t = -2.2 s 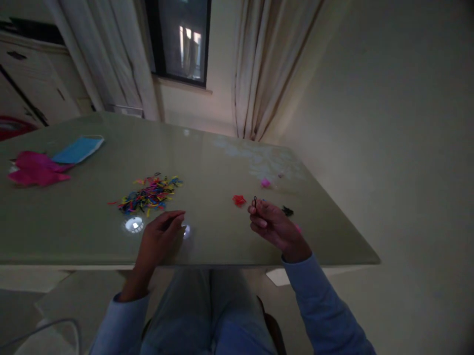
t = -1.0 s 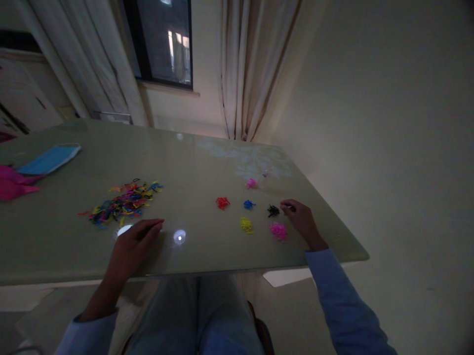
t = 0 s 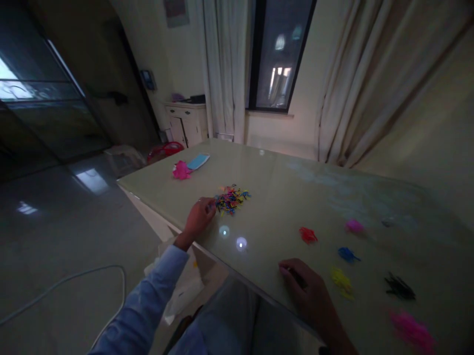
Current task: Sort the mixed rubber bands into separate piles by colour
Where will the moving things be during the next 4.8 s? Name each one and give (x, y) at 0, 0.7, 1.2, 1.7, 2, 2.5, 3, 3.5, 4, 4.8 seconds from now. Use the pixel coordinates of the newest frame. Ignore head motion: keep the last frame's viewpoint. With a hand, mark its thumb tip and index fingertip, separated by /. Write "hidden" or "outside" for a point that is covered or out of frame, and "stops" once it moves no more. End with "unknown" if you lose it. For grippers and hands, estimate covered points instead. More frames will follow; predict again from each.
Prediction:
blue rubber band: hidden hidden hidden hidden (216, 213) (279, 234) (348, 246) hidden hidden hidden
left hand: (215, 207)/(216, 201) (211, 208)/(212, 207) (208, 210)/(212, 208) (208, 211)/(208, 213) (216, 216)/(214, 222) (275, 236)/(273, 240) (345, 244)/(346, 244) (345, 247)/(348, 251) (330, 235)/(329, 238) (248, 238)/(252, 239)
right hand: (283, 268)/(279, 269) (284, 268)/(280, 269) (284, 268)/(280, 269) (284, 269)/(280, 269) (284, 268)/(280, 268) (284, 269)/(280, 270) (285, 273)/(277, 267) (283, 274)/(276, 266) (284, 272)/(276, 269) (243, 216)/(239, 212)

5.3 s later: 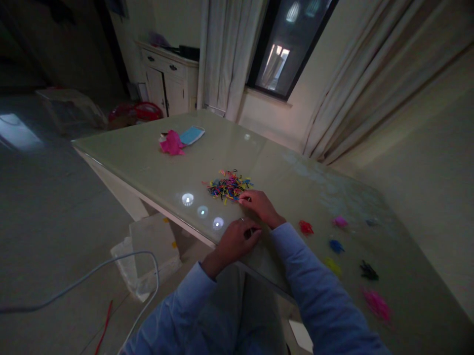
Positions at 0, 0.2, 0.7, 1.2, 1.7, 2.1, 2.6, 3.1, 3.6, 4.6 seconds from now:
blue rubber band: hidden hidden hidden (252, 201) (274, 213) (297, 225) (337, 246) (350, 254) hidden hidden
left hand: (260, 231)/(262, 233) (259, 230)/(261, 233) (259, 229)/(261, 231) (258, 229)/(259, 230) (257, 228)/(259, 229) (257, 228)/(259, 229) (260, 227)/(257, 228) (262, 230)/(256, 229) (261, 228)/(255, 228) (238, 217)/(233, 209)
right hand: (240, 201)/(237, 202) (241, 199)/(238, 200) (240, 200)/(238, 201) (256, 202)/(255, 207) (250, 193)/(246, 193) (265, 200)/(263, 205) (339, 253)/(331, 257) (356, 257)/(351, 259) (346, 255)/(342, 257) (301, 270)/(295, 270)

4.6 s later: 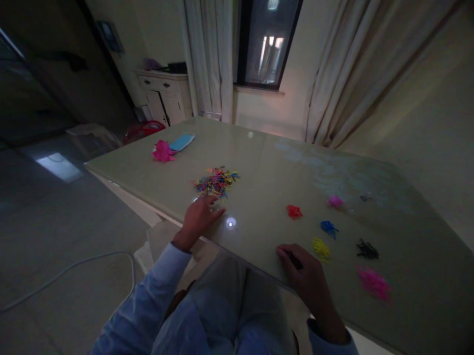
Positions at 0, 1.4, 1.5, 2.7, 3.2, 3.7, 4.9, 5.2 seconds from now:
blue rubber band: hidden hidden hidden hidden hidden hidden (330, 224) (351, 221)
left hand: (222, 208)/(218, 202) (328, 246)/(324, 251) (329, 250)/(326, 255) (288, 238)/(289, 239) (249, 232)/(251, 232) (248, 233)/(251, 232) (249, 228)/(250, 230) (249, 228)/(250, 229)
right hand: (281, 251)/(278, 253) (275, 258)/(271, 254) (273, 260)/(270, 257) (275, 265)/(272, 267) (248, 209)/(245, 208) (230, 193)/(230, 196) (334, 233)/(331, 240) (352, 222)/(355, 228)

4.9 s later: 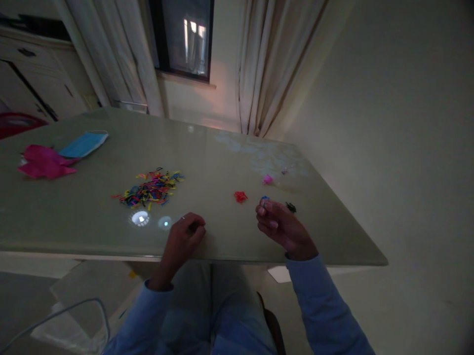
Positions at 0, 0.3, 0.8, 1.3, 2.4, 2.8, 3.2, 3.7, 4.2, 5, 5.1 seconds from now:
blue rubber band: (264, 199) (278, 192) (271, 198) hidden hidden hidden hidden hidden hidden hidden hidden
yellow rubber band: hidden hidden hidden hidden hidden (205, 205) (235, 212) (259, 219) hidden hidden hidden
left hand: (201, 226)/(203, 227) (202, 226)/(203, 227) (202, 225)/(202, 226) (201, 226)/(203, 228) (151, 207)/(151, 212) (201, 208)/(200, 214) (253, 207)/(251, 212) (253, 217)/(255, 221) (251, 217)/(253, 220) (212, 233)/(208, 237) (213, 235)/(209, 238)
right hand: (267, 206)/(266, 211) (279, 192)/(281, 196) (274, 195)/(273, 198) (257, 210)/(257, 213) (232, 235)/(232, 238) (233, 235)/(231, 238) (231, 238)/(227, 237) (228, 245)/(226, 244) (230, 242)/(229, 243) (175, 199)/(173, 200) (172, 198)/(171, 200)

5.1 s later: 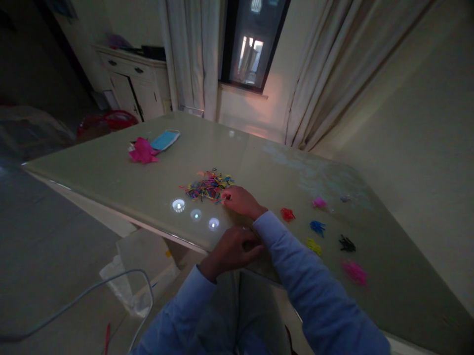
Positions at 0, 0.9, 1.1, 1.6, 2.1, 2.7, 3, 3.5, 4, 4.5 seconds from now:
blue rubber band: hidden hidden hidden hidden (249, 203) (317, 219) (328, 226) hidden hidden hidden
left hand: (262, 248)/(256, 250) (262, 243)/(258, 246) (262, 243)/(258, 246) (261, 242)/(257, 246) (259, 242)/(255, 247) (259, 240)/(254, 245) (259, 239)/(254, 245) (259, 238)/(253, 244) (252, 227)/(249, 230) (209, 201)/(213, 202)
right hand: (224, 200)/(223, 201) (223, 199)/(222, 203) (225, 200)/(223, 203) (224, 201)/(223, 204) (250, 206)/(250, 213) (320, 222)/(322, 229) (335, 229)/(335, 233) (332, 227)/(329, 231) (273, 256)/(270, 256) (278, 257)/(274, 257)

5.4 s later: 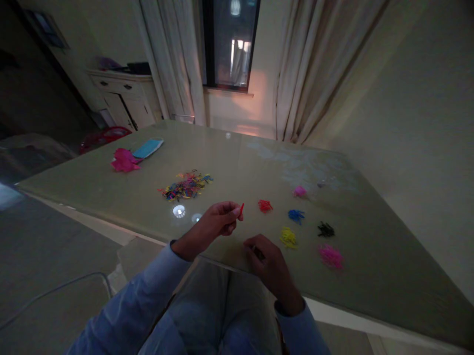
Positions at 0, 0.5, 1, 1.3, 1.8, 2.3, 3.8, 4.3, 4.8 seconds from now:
red rubber band: (241, 210) (269, 208) hidden hidden hidden hidden hidden hidden hidden
left hand: (244, 208)/(240, 217) (267, 209)/(266, 213) (260, 203)/(261, 202) (244, 209)/(246, 208) (215, 220)/(218, 219) (206, 217)/(209, 219) stops
right hand: (248, 248)/(245, 249) (249, 250)/(244, 250) (247, 250)/(243, 250) (248, 249)/(244, 250) (227, 215)/(224, 213) (198, 188)/(195, 186) (221, 186)/(226, 188) (206, 194)/(209, 192) (208, 191)/(211, 199)

